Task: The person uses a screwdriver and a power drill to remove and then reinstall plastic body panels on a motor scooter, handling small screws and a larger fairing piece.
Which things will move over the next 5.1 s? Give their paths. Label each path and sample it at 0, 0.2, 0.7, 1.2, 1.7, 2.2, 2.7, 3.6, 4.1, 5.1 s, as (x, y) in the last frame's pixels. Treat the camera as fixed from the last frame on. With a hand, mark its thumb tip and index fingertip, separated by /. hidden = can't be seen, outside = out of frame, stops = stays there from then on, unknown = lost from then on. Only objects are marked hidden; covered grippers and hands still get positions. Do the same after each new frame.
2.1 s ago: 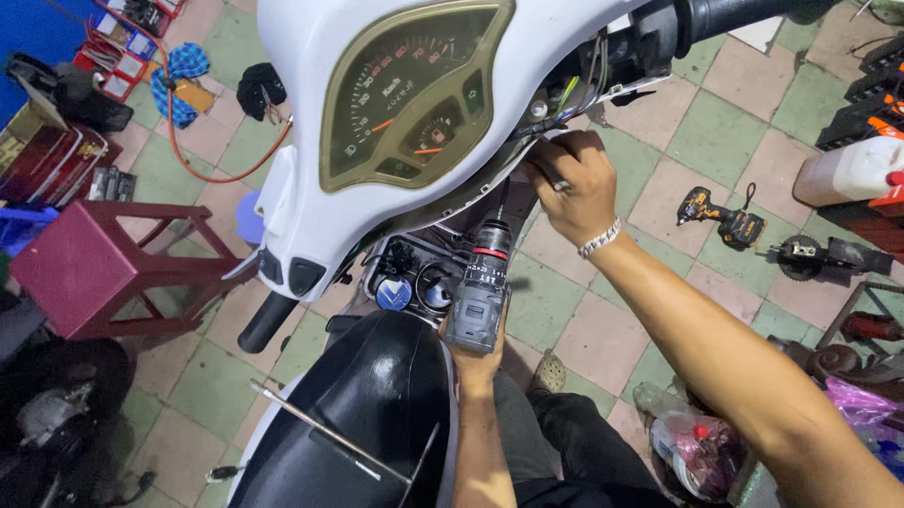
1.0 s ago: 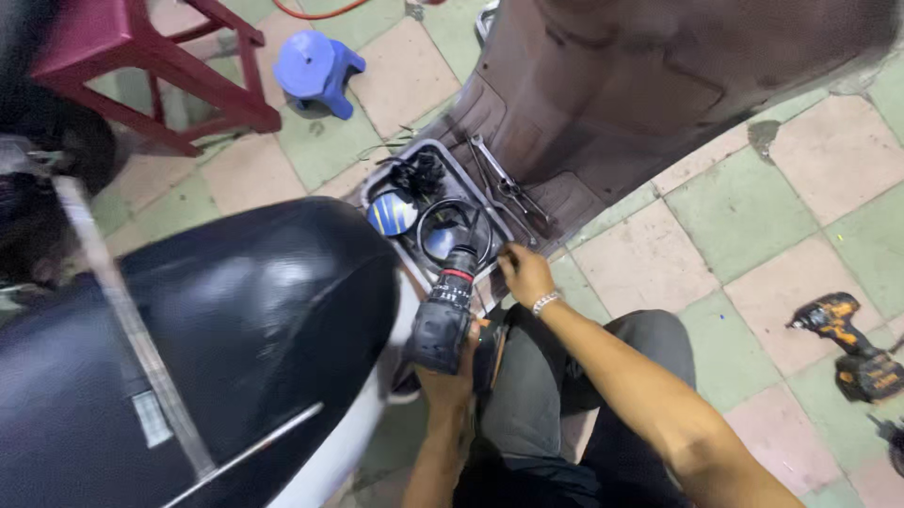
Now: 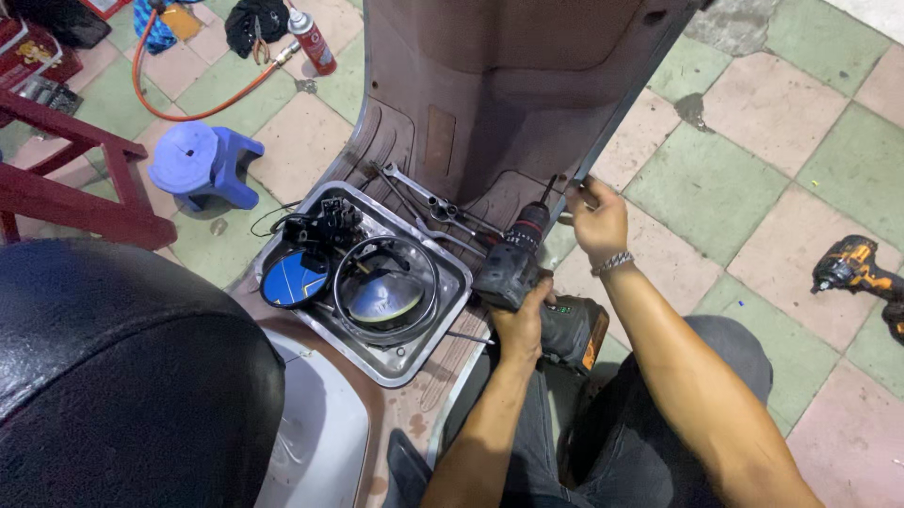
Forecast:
grey cordless drill with red ring: (520, 277) (519, 278) (515, 277) (514, 275) (517, 279) (513, 285) (516, 280) (423, 385) (462, 328) (558, 148)
left hand: (548, 283)/(536, 277) (549, 284)/(534, 276) (546, 283)/(535, 275) (547, 284)/(533, 271) (549, 285)/(534, 276) (541, 285)/(533, 285) (545, 283)/(532, 282) (454, 371)/(435, 364) (500, 319)/(485, 309) (602, 170)/(577, 156)
right hand: (567, 191)/(571, 175) (570, 190)/(572, 188) (548, 200)/(539, 204) (547, 198)/(536, 203) (562, 204)/(549, 207) (579, 163)/(564, 161) (575, 181)/(579, 163) (446, 279)/(449, 266) (557, 173)/(566, 169) (622, 55)/outside

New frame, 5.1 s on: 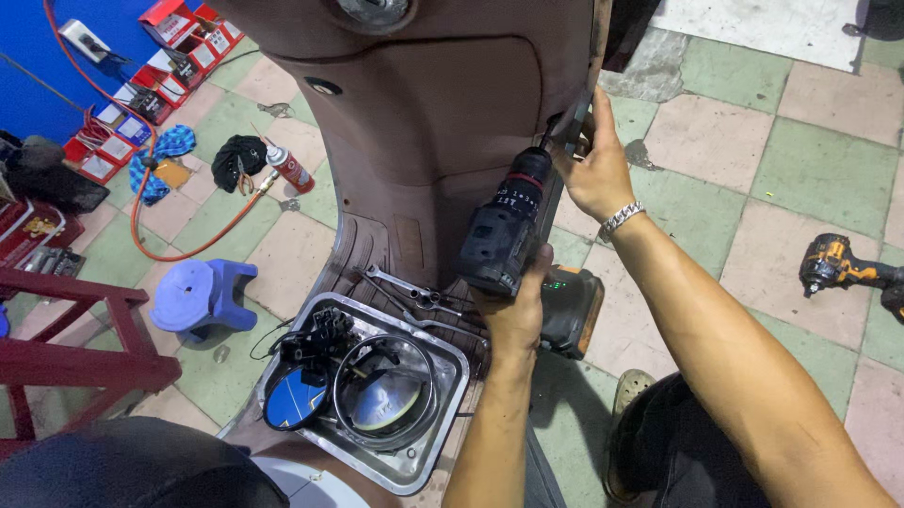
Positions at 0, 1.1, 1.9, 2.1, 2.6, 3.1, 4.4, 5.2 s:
grey cordless drill with red ring: (508, 237) (508, 234) (524, 237) (520, 241) (521, 263) (509, 389) (777, 373) (757, 433)
left hand: (551, 251)/(528, 240) (547, 243)/(504, 229) (549, 269)/(525, 248) (538, 279)/(489, 264) (556, 279)/(527, 270) (549, 391)/(531, 386) (662, 275)/(658, 273) (599, 502)/(595, 496)
right hand: (546, 146)/(592, 81) (556, 148)/(597, 84) (545, 148)/(592, 84) (552, 150)/(594, 85) (559, 179)/(575, 110) (594, 254)/(580, 254) (749, 390)/(751, 380) (719, 443)/(728, 438)

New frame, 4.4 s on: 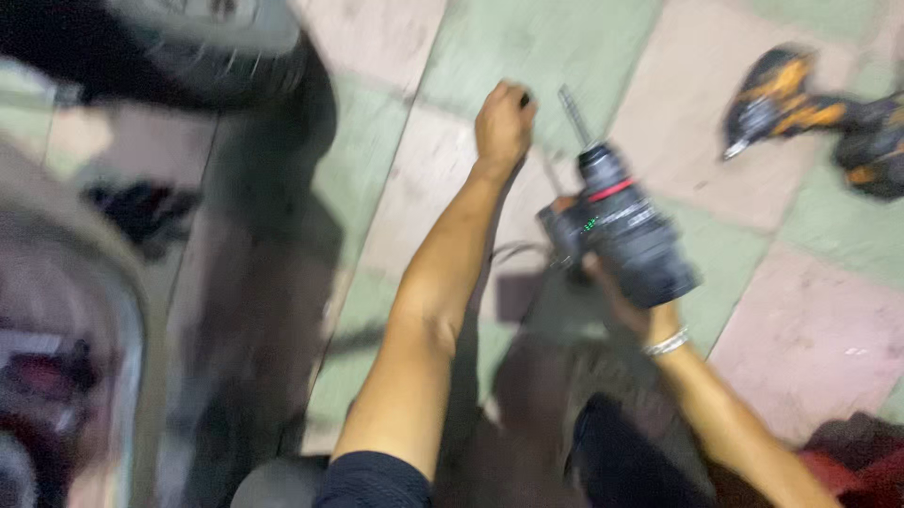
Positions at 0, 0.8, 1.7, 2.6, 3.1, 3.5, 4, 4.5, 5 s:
grey cordless drill with red ring: (624, 237) (598, 294) (569, 382) (300, 398) (63, 268) (124, 177) (82, 131) (24, 153) outside
left hand: (530, 99)/(526, 96) (494, 323)/(492, 317) (360, 296)/(350, 291) outside/(207, 384) (125, 277)/outside (172, 194)/(112, 165) (149, 178)/(146, 169) (93, 191)/(86, 173) (23, 243)/outside
right hand: (585, 260)/(595, 245) (555, 307)/(572, 296) (542, 400)/(554, 384) (386, 421)/(357, 380) outside outside outside outside outside

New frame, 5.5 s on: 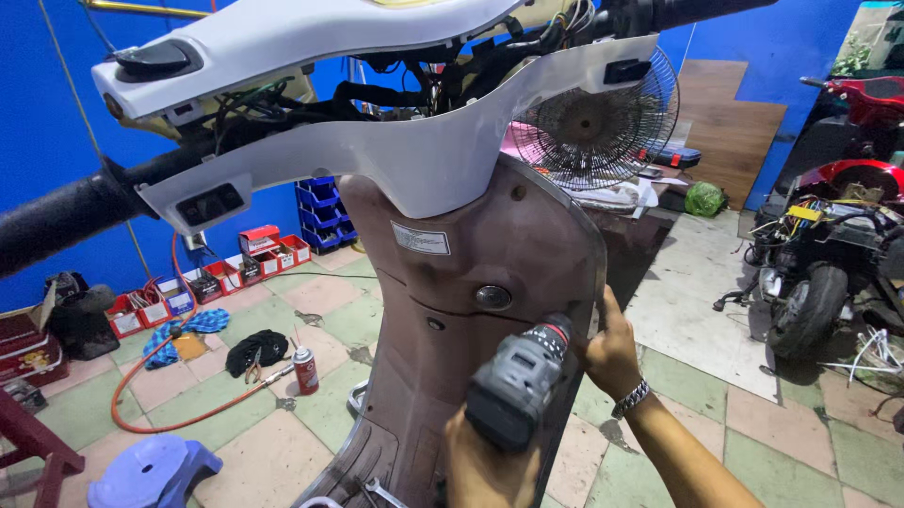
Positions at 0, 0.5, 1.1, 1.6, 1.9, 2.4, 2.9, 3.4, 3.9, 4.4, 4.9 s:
grey cordless drill with red ring: (518, 381) (549, 413) (525, 406) (562, 389) (556, 377) (545, 380) (533, 381) (526, 382) (524, 411) (528, 402) (521, 409)
left hand: (529, 421)/(512, 378) (550, 430)/(533, 401) (494, 421)/(506, 362) (560, 426)/(544, 395) (560, 415)/(541, 382) (572, 417)/(539, 387) (543, 421)/(529, 401) (552, 415)/(530, 407) (561, 447)/(536, 449) (572, 425)/(546, 414) (563, 430)/(545, 423)
right hand: (582, 326)/(591, 282) (555, 326)/(575, 282) (589, 334)/(587, 283) (573, 326)/(589, 281) (561, 328)/(586, 278) (577, 325)/(585, 276) (564, 322)/(581, 280) (572, 329)/(586, 280) (566, 327)/(594, 273) (577, 345)/(601, 289) (572, 345)/(600, 288)

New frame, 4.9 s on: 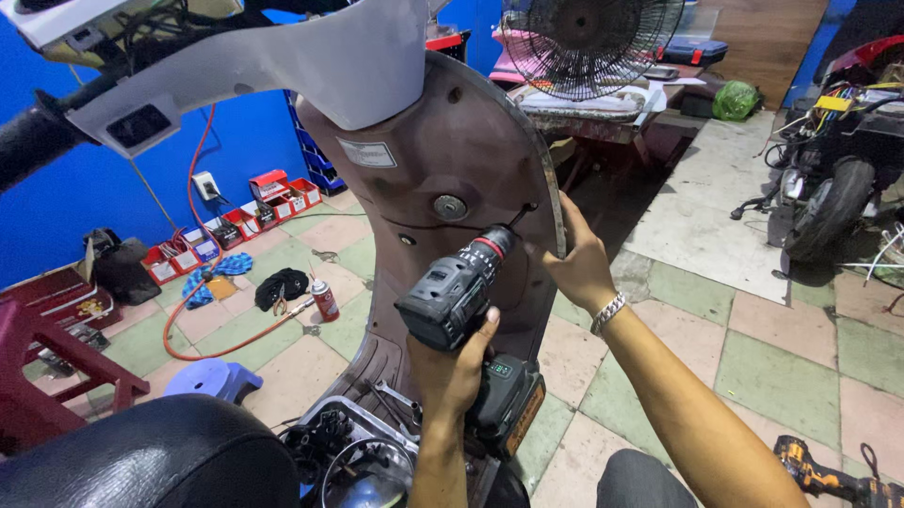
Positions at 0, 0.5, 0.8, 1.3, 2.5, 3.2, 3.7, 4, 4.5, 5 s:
grey cordless drill with red ring: (458, 299) (453, 292) (460, 286) (475, 288) (453, 377) (454, 386) (450, 393) (451, 389) (586, 433) (612, 494)
left hand: (494, 315)/(482, 312) (490, 309)/(482, 309) (492, 307)/(475, 302) (508, 313)/(490, 306) (480, 392)/(457, 381) (488, 409)/(461, 385) (491, 400)/(468, 385) (487, 399)/(468, 394) (602, 450)/(562, 401) (547, 409)/(550, 398)
right hand: (526, 247)/(555, 188) (529, 249)/(558, 190) (536, 248)/(559, 189) (535, 253)/(561, 195) (488, 255)/(494, 257) (493, 224)/(495, 224) (549, 262)/(547, 251) (516, 300)/(529, 285) (569, 426)/(570, 419) (593, 458)/(643, 420)

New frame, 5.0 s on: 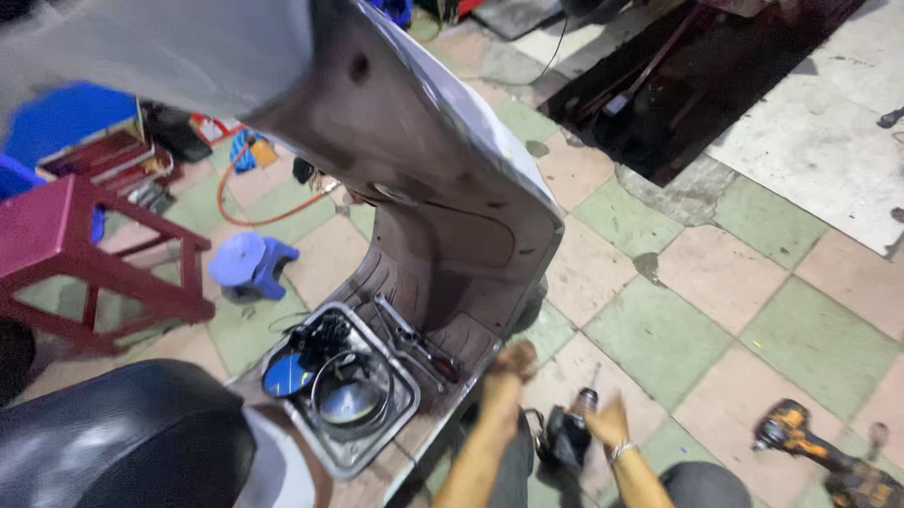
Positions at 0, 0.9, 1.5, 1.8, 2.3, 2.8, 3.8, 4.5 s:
grey cordless drill with red ring: (569, 430) (606, 418) (606, 418) (606, 418) (606, 418) (606, 418) hidden hidden
left hand: (518, 359)/(525, 347) (515, 327)/(529, 306) (494, 384)/(494, 374) (470, 386)/(477, 378) (479, 380)/(512, 372) (578, 384)/(584, 380) (576, 114)/(578, 123) (521, 118)/(522, 126)
right hand: (560, 399)/(621, 376) (746, 220)/(703, 218) (594, 413)/(576, 424) (583, 442)/(569, 451) (639, 450)/(627, 455) (699, 339)/(682, 346) (580, 104)/(569, 123) (470, 91)/(465, 124)

